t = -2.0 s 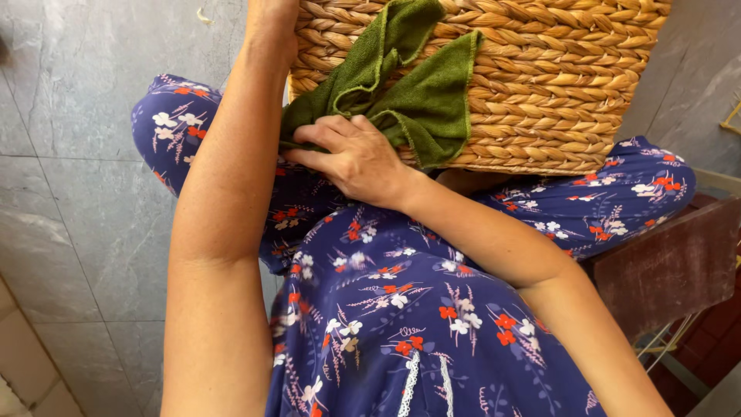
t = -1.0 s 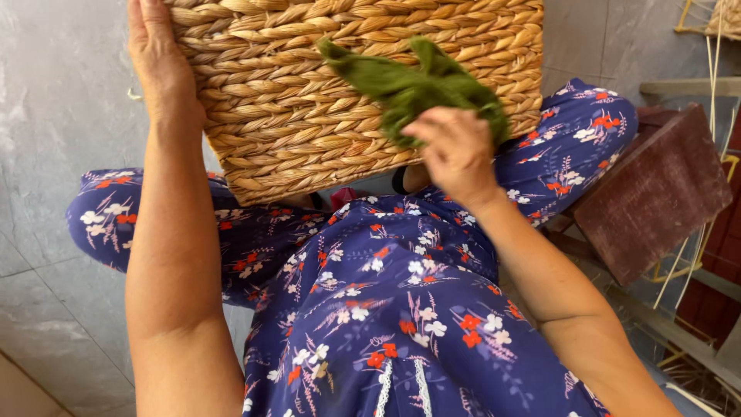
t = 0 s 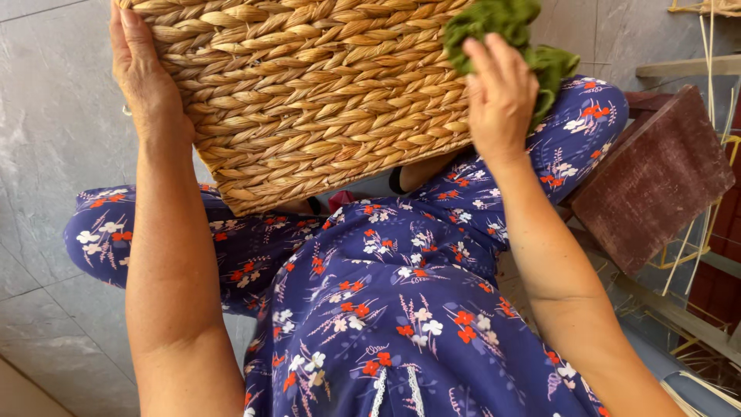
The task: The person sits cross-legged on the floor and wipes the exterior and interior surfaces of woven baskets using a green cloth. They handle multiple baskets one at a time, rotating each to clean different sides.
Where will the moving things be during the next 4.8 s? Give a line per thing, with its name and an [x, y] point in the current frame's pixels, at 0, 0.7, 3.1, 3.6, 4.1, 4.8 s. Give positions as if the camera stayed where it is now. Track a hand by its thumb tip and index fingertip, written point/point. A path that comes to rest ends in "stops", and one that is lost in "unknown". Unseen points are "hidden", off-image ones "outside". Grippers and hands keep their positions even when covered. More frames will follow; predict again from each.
green cloth: [509, 49] [463, 2] hidden [471, 27] [497, 44] [524, 62]
large woven basket with handle slots: [324, 81] [332, 67] [326, 72] [323, 73] [322, 69] [306, 73]
left hand: [121, 9]/outside outside outside outside outside [111, 0]/outside
right hand: [467, 74]/[462, 47] [428, 25]/[414, 4] unknown

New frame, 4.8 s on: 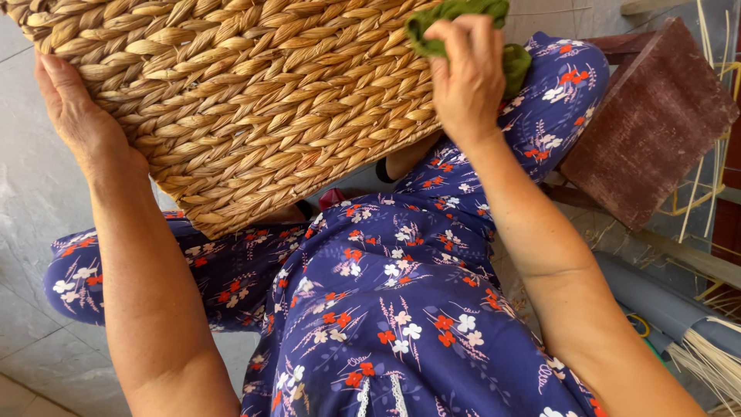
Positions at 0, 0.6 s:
green cloth: [472, 35] [483, 46]
right hand: [436, 50]/[430, 27] [444, 67]/[440, 48]

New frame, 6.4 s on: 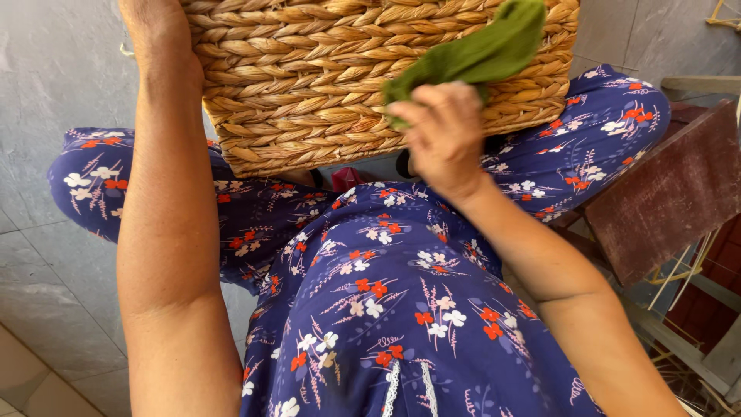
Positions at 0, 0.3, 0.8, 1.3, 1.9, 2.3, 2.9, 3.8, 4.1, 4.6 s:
green cloth: [469, 67] [405, 57] [462, 20] [433, 46] outside [460, 5] [434, 2] [433, 10] [432, 13] outside
large woven basket with handle slots: [376, 58] [376, 47] [370, 12] [359, 18] [362, 17] [364, 12] [368, 10] [367, 8] [365, 9] [370, 4]
right hand: [408, 121]/[395, 106] [365, 129]/[342, 109] [396, 61]/[388, 33] [426, 33]/[411, 17] [340, 17]/outside outside outside unknown

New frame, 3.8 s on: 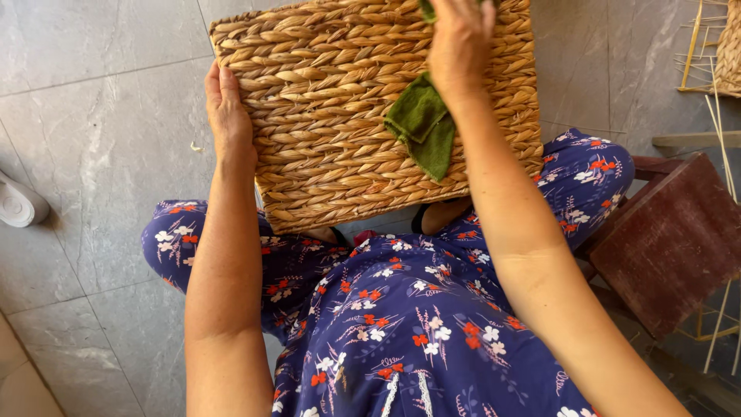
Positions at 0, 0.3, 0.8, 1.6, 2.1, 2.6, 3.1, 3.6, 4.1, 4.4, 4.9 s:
green cloth: [428, 104] [428, 106] [472, 83] [325, 75] [396, 58] [318, 104] [469, 78] [380, 131] [480, 103] [480, 121] [487, 68]
left hand: [220, 62]/[223, 47] [219, 64]/[223, 49] [220, 64]/[223, 41] [187, 61]/[227, 43] [223, 67]/[226, 42] [207, 65]/[231, 40] [229, 66]/[227, 44] [221, 65]/[219, 46] stops

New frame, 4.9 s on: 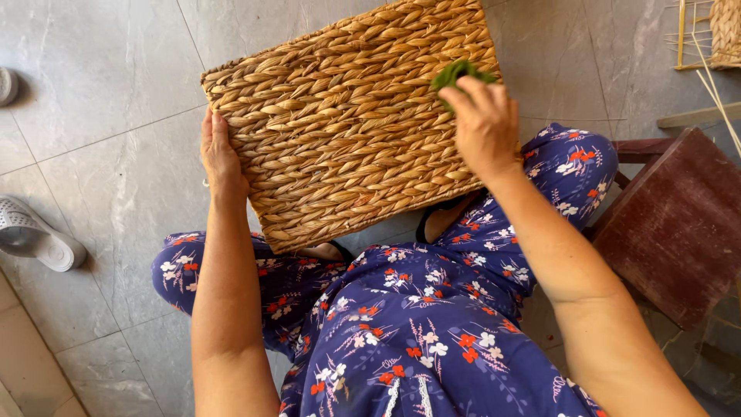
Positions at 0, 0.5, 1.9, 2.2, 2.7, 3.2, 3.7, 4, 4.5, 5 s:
green cloth: [461, 79] hidden hidden hidden [471, 83] [492, 98] [515, 122] [521, 126] [519, 134] [472, 102]
large woven basket with handle slots: [357, 125] [364, 120] [327, 55] [320, 47] [286, 108] [296, 111] [368, 101] [373, 87] [395, 122] [373, 119]
small woven basket: hidden hidden [370, 175] [367, 171] [351, 197] [270, 144] [177, 84] stops
left hand: [214, 110]/[215, 94] [213, 107]/[210, 94] [158, 149]/[169, 123] [328, 178]/[310, 178] [416, 201]/[429, 180] [395, 151]/[395, 121] [278, 107]/[256, 79] [245, 105]/[237, 103] [357, 136]/[351, 111] [282, 80]/[297, 101]
right hand: [457, 99]/[443, 89] [500, 72]/[491, 77] outside outside [447, 16]/[442, 19] [487, 44]/[475, 21] [489, 89]/[499, 63] [489, 86]/[506, 59] [373, 121]/[404, 94] [541, 3]/[525, 18]

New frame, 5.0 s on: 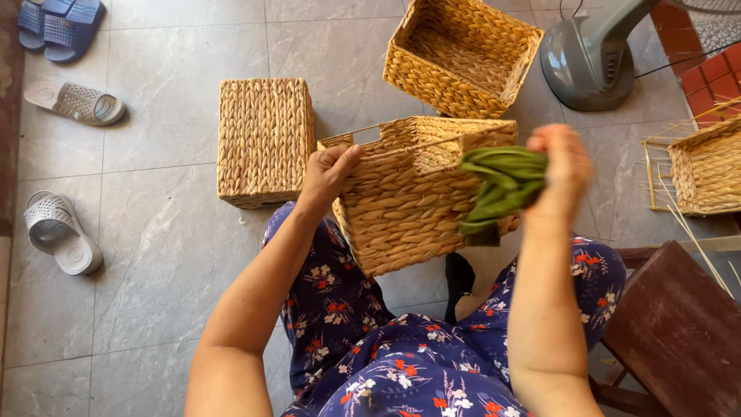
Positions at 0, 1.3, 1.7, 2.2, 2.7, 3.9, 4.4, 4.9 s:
green cloth: [501, 188] [376, 206] [435, 215] [382, 220] [391, 209] [468, 194] [494, 204] [400, 209]
large woven basket with handle slots: [417, 191] [437, 205] [439, 205] [440, 205] [439, 204] [428, 206] stops
left hand: [355, 149]/[359, 168] [340, 138]/[361, 168] [360, 145]/[367, 174] [343, 138]/[365, 171] [346, 142]/[364, 173] [361, 151]/[352, 162] [371, 153]/[363, 168] [365, 149]/[353, 168]
right hand: [556, 128]/[544, 137] [369, 218]/[356, 201] [445, 218]/[437, 201] [390, 233]/[379, 215] [392, 233]/[385, 217] [468, 200]/[466, 182] [485, 218]/[490, 205] [380, 247]/[372, 226]

